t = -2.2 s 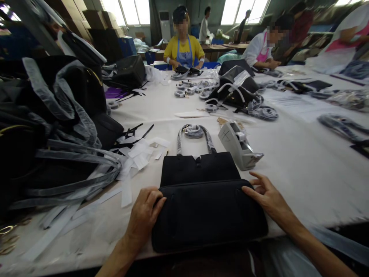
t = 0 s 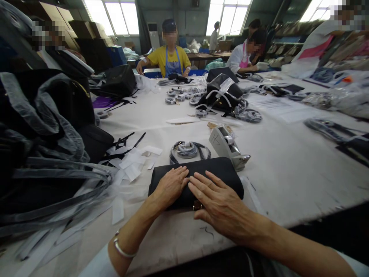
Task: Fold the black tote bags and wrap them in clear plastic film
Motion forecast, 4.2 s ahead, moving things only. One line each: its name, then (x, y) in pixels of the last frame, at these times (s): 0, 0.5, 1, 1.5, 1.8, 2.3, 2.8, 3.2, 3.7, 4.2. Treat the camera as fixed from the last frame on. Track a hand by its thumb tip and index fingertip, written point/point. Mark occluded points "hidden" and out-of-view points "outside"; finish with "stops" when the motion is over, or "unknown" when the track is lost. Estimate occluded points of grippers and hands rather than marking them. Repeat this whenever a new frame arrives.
long clear plastic film strip: (254, 199) (254, 199) (256, 219) (227, 196) (210, 183) (207, 186) (206, 186) (201, 186) (199, 185) (196, 185)
left hand: (188, 179)/(191, 173) (200, 199)/(202, 175) (197, 189)/(201, 175) (197, 188)/(202, 175) (198, 189)/(203, 177) (186, 181)/(190, 167) (186, 182)/(184, 175) (175, 181)/(177, 174) (159, 190)/(161, 181) (168, 192)/(165, 193)
right hand: (196, 209)/(189, 184) (197, 207)/(190, 179) (252, 207)/(260, 187) unknown

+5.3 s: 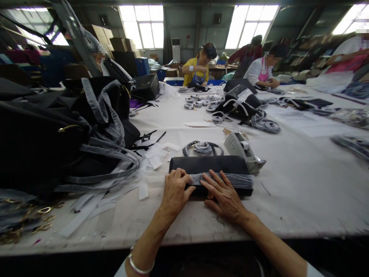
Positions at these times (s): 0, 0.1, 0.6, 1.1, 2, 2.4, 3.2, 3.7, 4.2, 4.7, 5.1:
long clear plastic film strip: (212, 180) (212, 180) (216, 181) (215, 181) (200, 179) (208, 177) (214, 181) stops
left hand: (193, 187)/(193, 182) (191, 187)/(190, 185) (208, 209)/(205, 182) (167, 196)/(168, 190) (184, 180)/(185, 179) (197, 186)/(206, 179) (203, 178)/(202, 180) (203, 177)/(201, 179) (204, 175)/(204, 173) (204, 176)/(194, 175) (200, 175)/(191, 182)
right hand: (208, 198)/(201, 182) (208, 198)/(201, 182) (208, 199)/(201, 181) (208, 198)/(201, 182) (208, 198)/(201, 181) (206, 201)/(202, 180) (205, 203)/(203, 178) (222, 178)/(215, 177) (232, 173)/(231, 178) (233, 173)/(234, 179) (235, 175)/(236, 181)

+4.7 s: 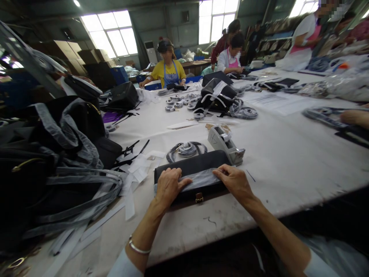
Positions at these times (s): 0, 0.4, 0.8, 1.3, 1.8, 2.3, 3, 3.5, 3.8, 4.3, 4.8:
long clear plastic film strip: (199, 179) (197, 181) (198, 181) (189, 181) stops
left hand: (190, 180)/(180, 181) (185, 179)/(178, 189) (182, 182)/(176, 188) (210, 195)/(212, 177) (212, 195)/(213, 177) (210, 195)/(215, 178) (213, 197)/(217, 179) (212, 193)/(217, 180) stops
right hand: (215, 171)/(218, 175) (217, 171)/(220, 177) (219, 172)/(225, 178) (218, 172)/(226, 177) (217, 191)/(210, 177) (241, 142)/(240, 147) (246, 153)/(249, 157) (223, 173)/(224, 176) (220, 173)/(221, 174) (221, 172)/(227, 165) (229, 163)/(228, 161)

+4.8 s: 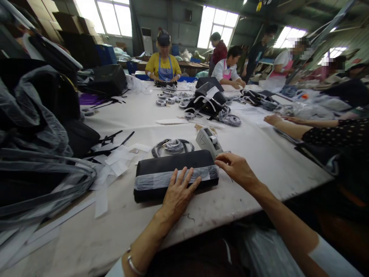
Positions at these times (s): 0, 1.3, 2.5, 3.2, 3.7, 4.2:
black tote bag: (176, 176) (175, 177) (177, 177) (182, 181) (184, 210) (174, 203)
long clear plastic film strip: (174, 178) (173, 179) (174, 177) (181, 193) hidden hidden
left hand: (194, 190)/(201, 178) (194, 191)/(197, 174) (152, 179)/(147, 166) (143, 196)/(138, 172) (132, 233)/(144, 222) (124, 223)/(143, 212)
right hand: (215, 163)/(214, 161) (223, 147)/(224, 151) (186, 166)/(184, 156) (213, 178)/(213, 159) (228, 204)/(218, 196) (199, 204)/(187, 190)

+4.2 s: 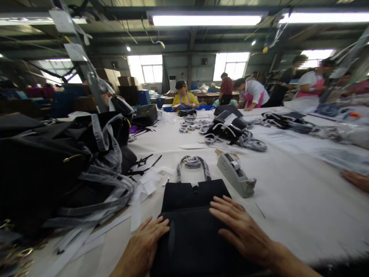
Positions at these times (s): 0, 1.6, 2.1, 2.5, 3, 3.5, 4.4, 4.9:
black tote bag: (199, 227) hidden hidden (199, 199) (199, 213) (203, 213) (211, 205) (210, 202)
white foam sheet: hidden (224, 146) (237, 155) (220, 159) (223, 156) (252, 152) (233, 163) (223, 177)
grey tape dispenser: (235, 175) (235, 175) (235, 175) (235, 175) (245, 167) (241, 168) stops
right hand: (225, 232)/(212, 213) (240, 151)/(239, 148) (256, 173)/(247, 167) (236, 177)/(233, 167) (235, 174)/(231, 166) (252, 170)/(248, 172) (231, 174)/(232, 174) (228, 196)/(231, 196)

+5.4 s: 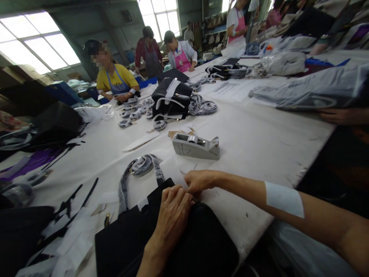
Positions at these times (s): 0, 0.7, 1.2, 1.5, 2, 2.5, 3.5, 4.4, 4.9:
black tote bag: (161, 235) (158, 242) (157, 248) (155, 247) (159, 245) (160, 242) (158, 256) (154, 258) (145, 274)
white foam sheet: (176, 160) (176, 160) (176, 160) (176, 160) (176, 160) (176, 160) (176, 160) (176, 160) (159, 174)
left hand: (191, 199)/(192, 202) (186, 193)/(189, 196) (184, 193)/(187, 197) (185, 193)/(187, 196) (187, 193)/(188, 195) (184, 189)/(184, 175) (183, 186)/(184, 173) (180, 179)/(179, 168) (195, 170)/(191, 164)
right hand: (189, 197)/(190, 197) (217, 209)/(213, 208) (216, 226)/(217, 226) (214, 225)/(212, 218) (235, 242)/(231, 234) (235, 246)/(232, 240) (214, 220)/(221, 224) (231, 244)/(223, 221) unknown

